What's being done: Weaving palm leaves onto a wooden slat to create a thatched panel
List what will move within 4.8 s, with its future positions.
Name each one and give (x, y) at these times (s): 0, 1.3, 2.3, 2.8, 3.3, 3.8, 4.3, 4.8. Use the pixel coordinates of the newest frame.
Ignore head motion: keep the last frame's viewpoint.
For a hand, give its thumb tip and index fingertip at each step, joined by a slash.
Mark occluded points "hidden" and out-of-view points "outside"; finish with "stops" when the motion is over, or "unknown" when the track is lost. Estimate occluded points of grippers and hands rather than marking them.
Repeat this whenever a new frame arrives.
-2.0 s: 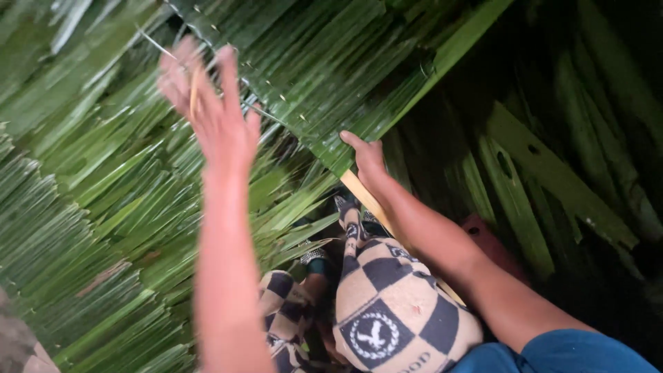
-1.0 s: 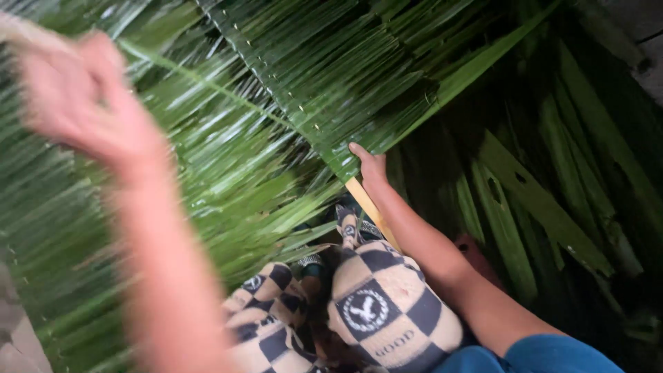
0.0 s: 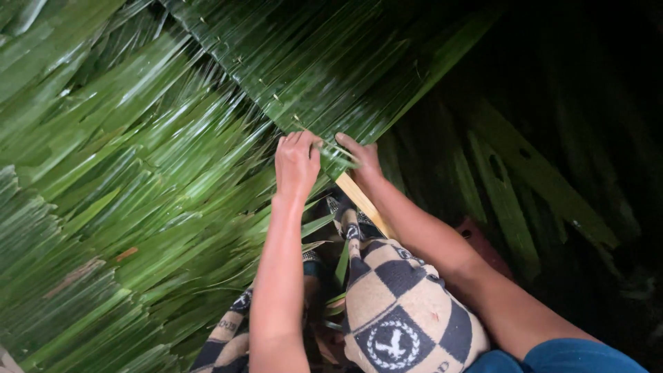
thin green stitching strip: (334, 153) (333, 141) (323, 137) (321, 137) (320, 138) (322, 138) (322, 142) (328, 145)
left hand: (319, 147)/(318, 145) (324, 149)/(318, 147) (332, 164)/(330, 159) (326, 152)/(328, 149) stops

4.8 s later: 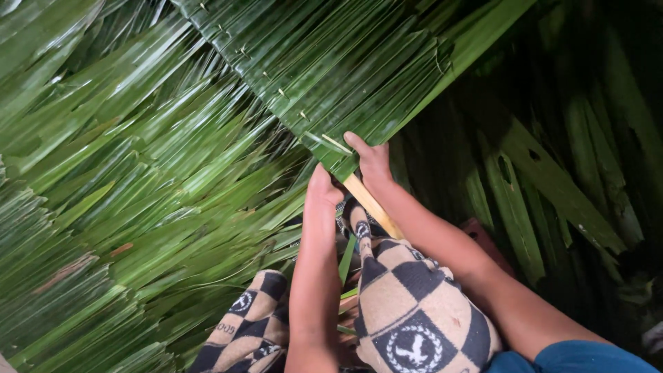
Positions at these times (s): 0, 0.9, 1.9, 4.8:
palm thatch panel on wooden slat: (308, 88) (307, 87) (292, 50) (277, 32)
thin green stitching strip: (334, 143) (337, 140) (368, 274) hidden
left hand: (335, 154)/(335, 150) (325, 161)/(324, 156) (360, 329)/(358, 317) (557, 197)/(543, 144)
right hand: (346, 135)/(361, 120) (344, 134)/(361, 118) (350, 136)/(358, 125) (621, 149)/(628, 141)

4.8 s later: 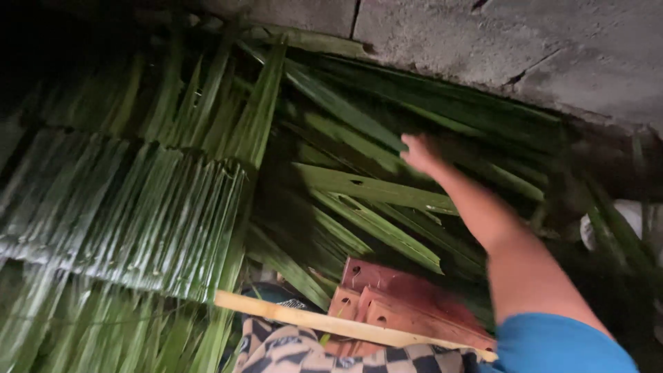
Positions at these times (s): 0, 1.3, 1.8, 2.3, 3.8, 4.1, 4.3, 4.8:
dark green palm leaf: (347, 112) hidden hidden outside outside outside (207, 362) (221, 322)
light green palm leaf: hidden (428, 115) (404, 123) (398, 134) outside (171, 372) (189, 352) (172, 303)
long narrow palm leaf: hidden hidden hidden (375, 79) (278, 218) stops
right hand: (403, 155)/(404, 146) (429, 139)/(441, 112) (419, 128)/(419, 126) (420, 149)/(432, 149) outside (184, 331)/(209, 303) (209, 304)/(220, 284) (225, 281)/(232, 269)

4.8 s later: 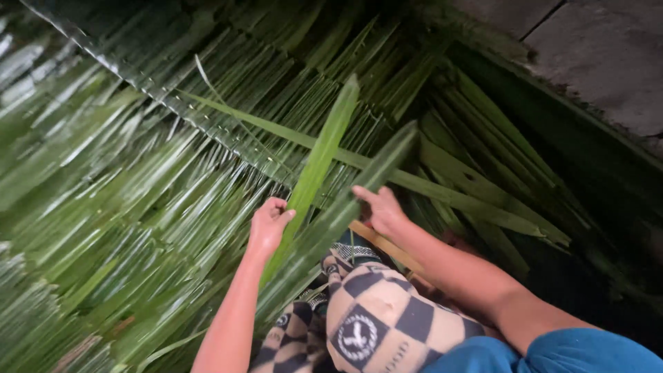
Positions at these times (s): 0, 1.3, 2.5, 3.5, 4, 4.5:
dark green palm leaf: (331, 223) (334, 216) (343, 229) (347, 223) (351, 219) (352, 212)
light green palm leaf: (308, 186) (322, 203) (336, 213) (332, 211) (339, 204) (338, 199)
left hand: (292, 215)/(287, 209) (306, 233)/(304, 233) (320, 222)/(316, 223) (320, 221)/(316, 221) (326, 228)/(321, 222) (324, 211)/(324, 209)
right hand: (351, 190)/(354, 185) (362, 185)/(372, 189) (367, 208)/(367, 198) (369, 198)/(371, 189) (365, 188)/(373, 186) (366, 176)/(364, 180)

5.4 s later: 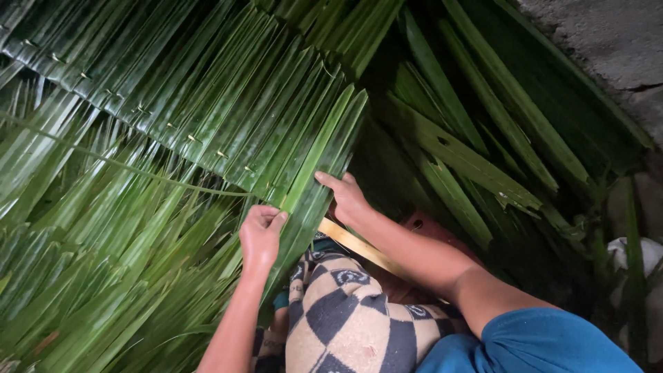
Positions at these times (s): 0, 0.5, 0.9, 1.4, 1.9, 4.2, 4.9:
palm thatch panel on wooden slat: (212, 114) (212, 114) (212, 114) (212, 114) (212, 114) (200, 115) (238, 132)
dark green palm leaf: (314, 205) (315, 201) (314, 198) (306, 209) (308, 209) (319, 162) (331, 164)
light green palm leaf: (299, 184) (300, 182) (298, 184) (288, 200) (289, 194) (305, 153) (309, 158)
left hand: (284, 217)/(278, 214) (284, 224)/(280, 229) (298, 228)/(273, 219) (292, 229)/(273, 221) (289, 227)/(272, 220) (292, 206)/(284, 202) (278, 205)/(279, 203)
right hand: (311, 174)/(318, 172) (322, 161)/(329, 162) (324, 154)/(332, 160) (291, 196)/(299, 182) (291, 193)/(299, 177) (412, 125)/(421, 118) (296, 190)/(304, 182)

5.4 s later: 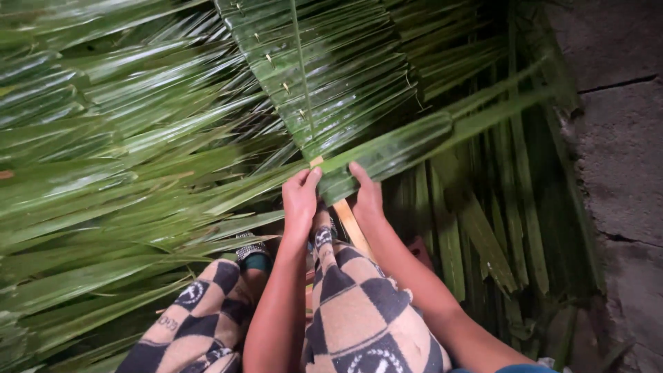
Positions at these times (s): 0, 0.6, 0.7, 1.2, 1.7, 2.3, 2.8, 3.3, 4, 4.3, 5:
dark green palm leaf: (383, 163) (380, 155) (379, 157) (372, 138) (385, 156) (377, 142) (376, 141) (379, 142) (378, 146) (373, 150) (371, 140)
light green palm leaf: (373, 146) (368, 138) (368, 134) (366, 125) (370, 135) (368, 126) (367, 127) (370, 129) (364, 130) (359, 135) (355, 127)
left hand: (319, 171)/(319, 170) (311, 169)/(318, 170) (309, 163)/(315, 164) (311, 162)/(312, 159) (333, 156)/(325, 148) (335, 147)/(323, 142) (328, 149)/(324, 147) (317, 153)/(307, 155) (330, 158)/(324, 152) (325, 160)/(321, 166) (326, 180)/(322, 186)
right hand: (350, 160)/(355, 157) (346, 156)/(352, 155) (345, 156)/(350, 153) (339, 141)/(347, 137) (346, 162)/(353, 154) (346, 147)/(354, 143) (350, 142)/(356, 143) (342, 143)/(351, 141) (338, 156)/(344, 147) (341, 162)/(349, 154) (344, 147)/(353, 144)

